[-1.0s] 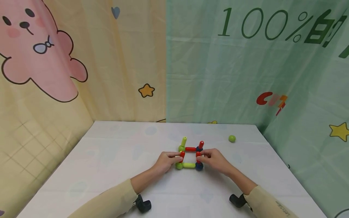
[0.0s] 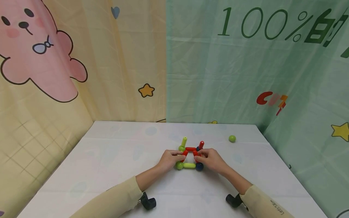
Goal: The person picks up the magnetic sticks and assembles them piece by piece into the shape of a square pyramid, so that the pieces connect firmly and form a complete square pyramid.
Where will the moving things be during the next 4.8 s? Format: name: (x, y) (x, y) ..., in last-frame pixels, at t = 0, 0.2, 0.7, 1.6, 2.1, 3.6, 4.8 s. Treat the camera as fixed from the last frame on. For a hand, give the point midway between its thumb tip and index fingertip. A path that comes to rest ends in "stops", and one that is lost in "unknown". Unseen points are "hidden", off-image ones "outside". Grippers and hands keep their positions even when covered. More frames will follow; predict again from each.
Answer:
left hand: (184, 156) (182, 152) (184, 143) (184, 148) (185, 150) (185, 157) (185, 148)
right hand: (194, 158) (198, 154) (200, 146) (194, 149) (194, 149) (196, 159) (195, 149)

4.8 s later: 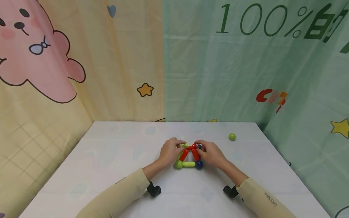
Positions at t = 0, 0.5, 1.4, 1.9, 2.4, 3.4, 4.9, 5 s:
lime green magnetic ball: (232, 137) (232, 137) (232, 137) (232, 137) (232, 137) (231, 137) (223, 136) (221, 136)
left hand: (184, 147) (183, 147) (183, 156) (184, 156) (180, 162) stops
right hand: (194, 148) (194, 152) (193, 156) (193, 157) (202, 148) (232, 133) (223, 136) (221, 136)

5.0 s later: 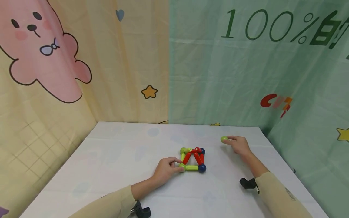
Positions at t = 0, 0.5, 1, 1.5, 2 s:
lime green magnetic ball: (224, 139) (211, 141) (199, 146) (194, 149) (194, 150)
right hand: (224, 139) (212, 142) (198, 147) (193, 149) (193, 150)

